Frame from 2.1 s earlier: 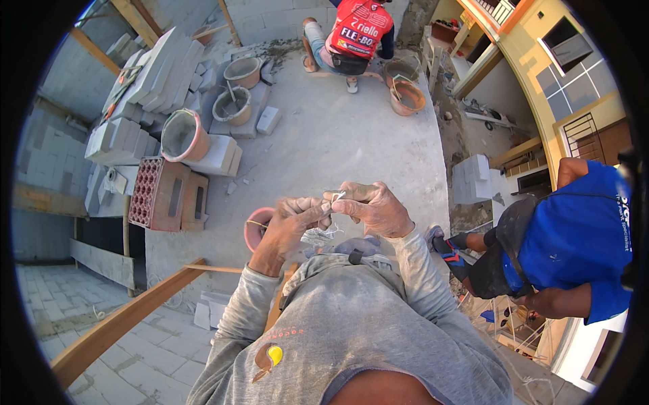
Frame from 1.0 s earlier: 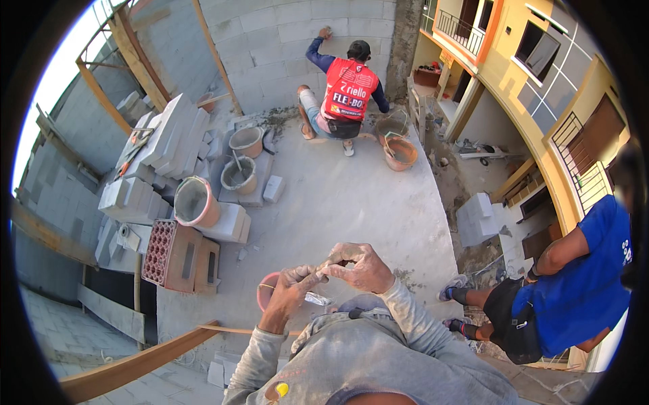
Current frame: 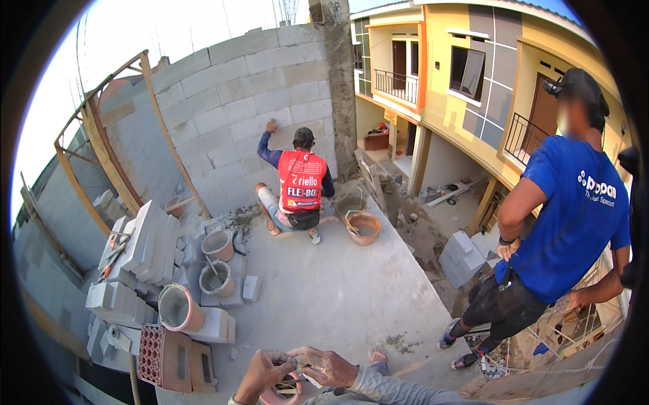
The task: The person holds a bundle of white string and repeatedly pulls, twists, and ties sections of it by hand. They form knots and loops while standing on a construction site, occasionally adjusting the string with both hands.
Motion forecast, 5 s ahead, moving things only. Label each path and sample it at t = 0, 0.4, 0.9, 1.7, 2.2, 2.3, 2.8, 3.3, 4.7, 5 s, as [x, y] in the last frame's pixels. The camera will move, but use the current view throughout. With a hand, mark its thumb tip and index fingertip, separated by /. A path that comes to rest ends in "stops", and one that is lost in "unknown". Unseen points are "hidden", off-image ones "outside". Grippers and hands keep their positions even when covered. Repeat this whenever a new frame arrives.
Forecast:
bundle of white string: [311, 380] [303, 367] [300, 367] [294, 368] [271, 342] [267, 335] [290, 334] [291, 339] [258, 316] [253, 334]
left hand: [293, 365]/[293, 367] [286, 345]/[284, 343] [284, 343]/[279, 339] [263, 341]/[257, 335] [297, 349]/[284, 330] [296, 340]/[282, 322] [287, 335]/[286, 324] [282, 340]/[279, 324] [257, 325]/[242, 311] [243, 332]/[229, 314]
right hand: [302, 370]/[294, 360] [293, 345]/[295, 343] [288, 342]/[289, 341] [282, 342]/[283, 344] [262, 310]/[263, 314] [260, 304]/[261, 307] [322, 240]/[322, 247] [319, 243]/[323, 247] [286, 331]/[282, 321] [292, 309]/[291, 315]

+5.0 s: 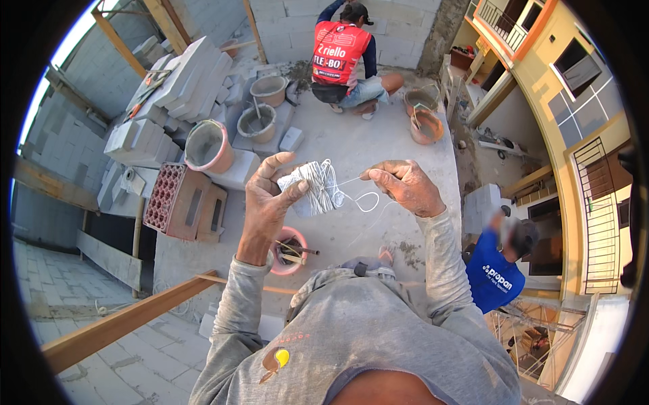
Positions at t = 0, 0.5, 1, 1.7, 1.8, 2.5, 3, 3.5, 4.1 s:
bundle of white string: [313, 188] [334, 228] [328, 218] [290, 184] [297, 182] [360, 243] [330, 211] [309, 196] [372, 228]
left hand: [306, 183]/[292, 156] [339, 230]/[318, 196] [333, 227]/[328, 204] [276, 183]/[282, 177] [280, 179]/[289, 174] [348, 231]/[360, 217] [317, 203]/[324, 187] [293, 194]/[296, 188] [359, 213]/[366, 211]
right hand: [373, 174]/[363, 180] [336, 195]/[328, 202] [347, 187]/[335, 184] [365, 228]/[359, 226] [356, 233]/[351, 231] [318, 166]/[315, 170] [358, 211]/[359, 197] [379, 184]/[368, 178] [340, 218]/[332, 219]

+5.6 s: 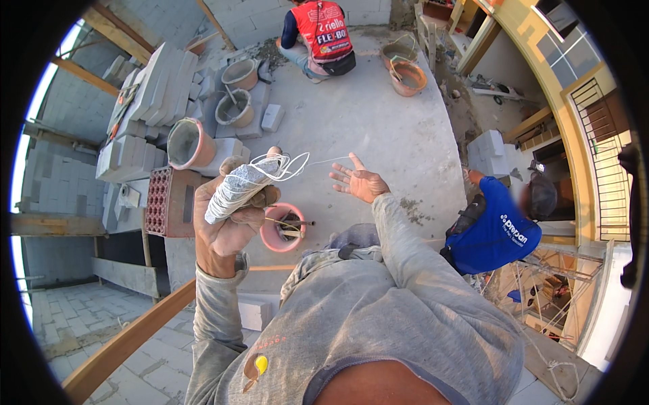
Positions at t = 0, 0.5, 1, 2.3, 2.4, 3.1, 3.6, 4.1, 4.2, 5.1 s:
bundle of white string: [243, 188] [244, 205] [268, 198] [271, 151] [273, 150] [323, 204] [259, 198] [219, 230] [209, 253] [213, 251]
left hand: [224, 176]/[237, 158] [229, 195]/[232, 187] [245, 189]/[242, 161] [260, 160]/[274, 149] [264, 161]/[278, 149] [304, 192]/[313, 165] [243, 194]/[261, 156] [188, 224]/[227, 152] [179, 239]/[219, 161] [203, 230]/[225, 199]
right hand: [356, 166]/[350, 153] [376, 120]/[370, 115] [444, 163]/[433, 165] [359, 204]/[352, 202] [353, 206]/[347, 205] [292, 180]/[279, 184] [322, 197]/[319, 194] [290, 193]/[301, 156] [290, 186]/[297, 150] [354, 155]/[348, 157]

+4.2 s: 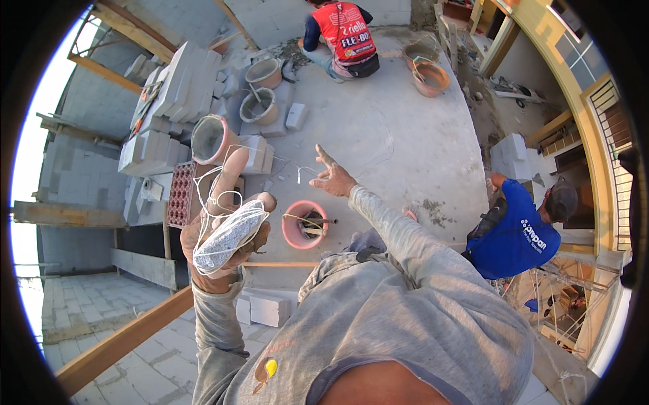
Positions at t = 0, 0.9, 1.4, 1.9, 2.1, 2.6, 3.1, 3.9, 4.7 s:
bundle of white string: [229, 237] [233, 237] [264, 226] [274, 220] [277, 221] [284, 221] [241, 190] [251, 189] [211, 114]
left hand: [200, 221]/[244, 149] [224, 216]/[248, 187] [256, 204]/[272, 201] [285, 246]/[282, 222] [289, 246]/[282, 228] [288, 237]/[285, 232] [251, 192]/[246, 186] [261, 196]/[260, 189] [216, 87]/[229, 95]
right hand: [312, 182]/[321, 147] [376, 151]/[370, 153] [436, 113]/[427, 112] [445, 120]/[439, 123] [458, 117]/[451, 120] [473, 120]/[469, 122] [461, 182]/[457, 186] [480, 153]/[466, 153] [304, 219]/[297, 216]

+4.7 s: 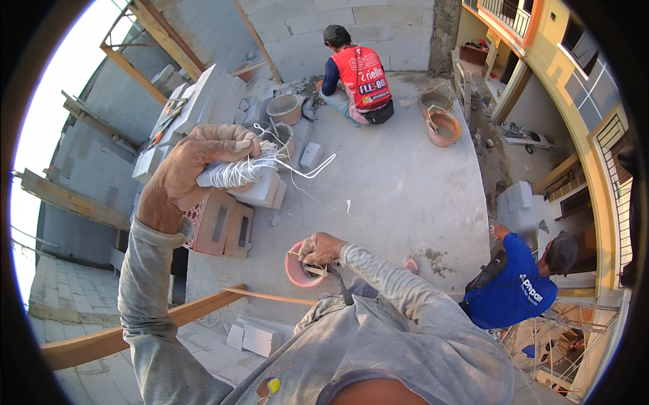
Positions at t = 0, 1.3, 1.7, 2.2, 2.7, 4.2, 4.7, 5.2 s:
bundle of white string: [238, 169] [257, 232] [284, 231] [281, 202] [301, 204] [322, 207] [318, 227] [330, 226]
left hand: [245, 144]/[257, 153] [258, 205]/[267, 220] [284, 214]/[292, 219] [275, 187]/[283, 189] [300, 199]/[304, 202] [334, 227]/[328, 198] [327, 222]/[328, 224] [339, 223]/[339, 222]
right hand: [309, 264]/[302, 259] [389, 160]/[426, 125] [391, 210]/[411, 172] [423, 277]/[411, 275] [404, 136]/[372, 159] [371, 198]/[371, 196] [383, 193]/[388, 192] [361, 211]/[364, 215]

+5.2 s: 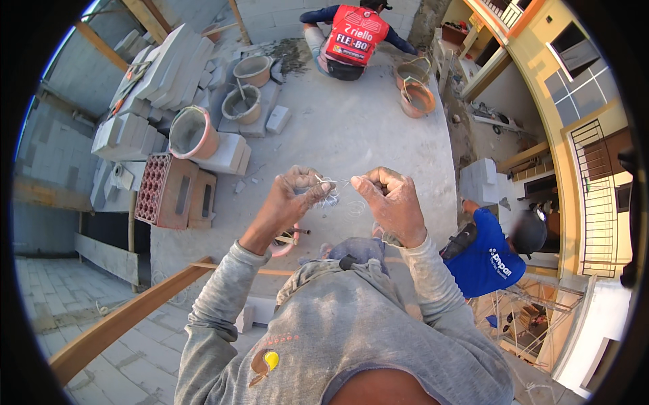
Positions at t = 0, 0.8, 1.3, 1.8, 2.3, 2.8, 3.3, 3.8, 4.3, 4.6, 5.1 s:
left hand: [331, 193]/[329, 191] [338, 201]/[332, 190] [344, 202]/[343, 195] [337, 197]/[335, 189] [342, 212]/[339, 188] [338, 199]/[330, 195] [341, 206]/[333, 200] [342, 198]/[340, 191] [341, 201]/[341, 199] [342, 214]/[340, 206] [339, 211]/[333, 208]
right hand: [359, 180]/[359, 185] [372, 175]/[361, 177] [368, 188]/[366, 193] [376, 170]/[371, 171] [374, 166]/[377, 166] [374, 177]/[376, 173] [359, 184]/[353, 182] [353, 178]/[349, 180] [354, 182]/[361, 182] [358, 197]/[367, 198] [351, 207]/[352, 210]

